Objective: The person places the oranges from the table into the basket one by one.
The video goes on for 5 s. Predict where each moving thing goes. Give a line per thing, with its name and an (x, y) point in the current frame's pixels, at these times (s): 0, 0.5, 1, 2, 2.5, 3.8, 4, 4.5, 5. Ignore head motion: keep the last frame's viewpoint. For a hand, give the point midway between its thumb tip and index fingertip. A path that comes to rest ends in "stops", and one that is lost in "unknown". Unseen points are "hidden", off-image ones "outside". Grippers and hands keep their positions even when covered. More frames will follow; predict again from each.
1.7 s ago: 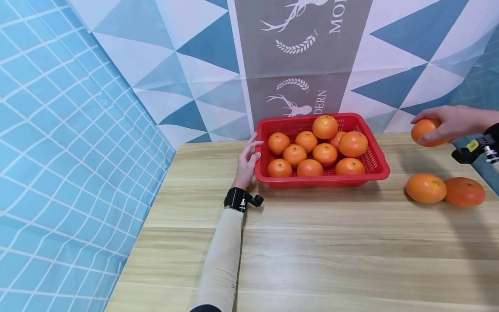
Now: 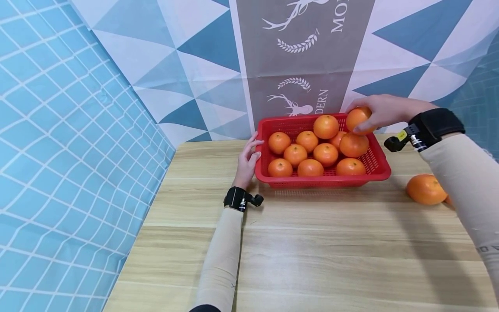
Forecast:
orange: (359, 120) (339, 124) (325, 127) (299, 127) (295, 128) stops
right hand: (349, 124) (329, 127) (313, 130) (289, 130) (286, 129) (280, 129) (281, 125) (295, 120) (336, 113)

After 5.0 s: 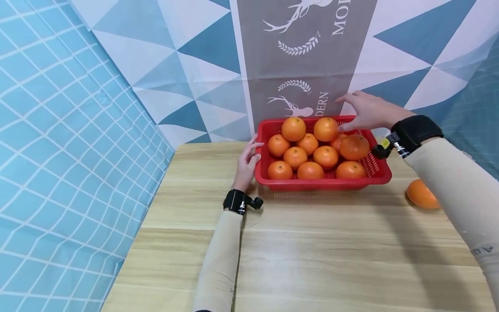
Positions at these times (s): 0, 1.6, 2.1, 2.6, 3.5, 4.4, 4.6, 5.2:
orange: (423, 194) (423, 194) (423, 194) (423, 194) (428, 193) (435, 159) (425, 156) (378, 142)
right hand: (337, 115) (420, 145) unknown

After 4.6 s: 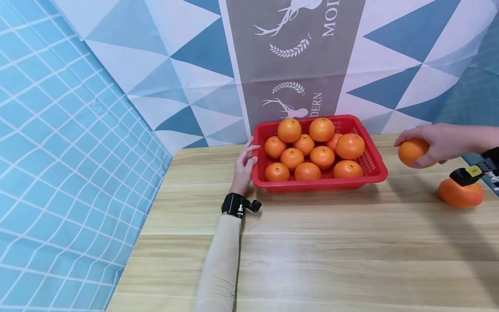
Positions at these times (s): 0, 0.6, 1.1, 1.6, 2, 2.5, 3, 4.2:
orange: (416, 153) (369, 140) (333, 139) (313, 142) (307, 149) stops
right hand: (407, 158) (359, 146) (321, 144) (303, 146) (299, 154) (297, 156) (301, 151) (370, 154)

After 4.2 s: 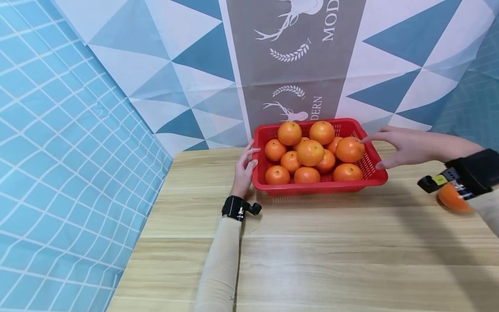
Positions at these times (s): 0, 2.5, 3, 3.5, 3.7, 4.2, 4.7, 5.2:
orange: (457, 197) hidden hidden (437, 156) (422, 150) (374, 145) (342, 154) (332, 160)

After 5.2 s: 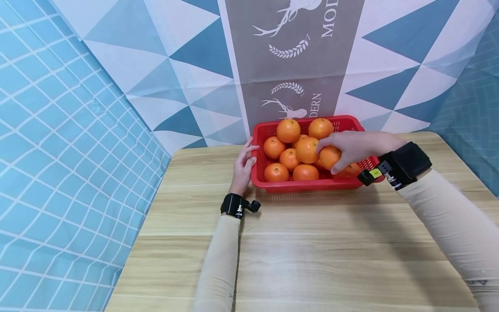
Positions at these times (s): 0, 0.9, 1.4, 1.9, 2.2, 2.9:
orange: (331, 158) (326, 166) (325, 167) (325, 167) stops
left hand: (252, 152) (253, 153) (252, 152) (252, 151) (253, 152) (248, 141)
right hand: (323, 166) (314, 173) (312, 173) (312, 170) (313, 164) (326, 150)

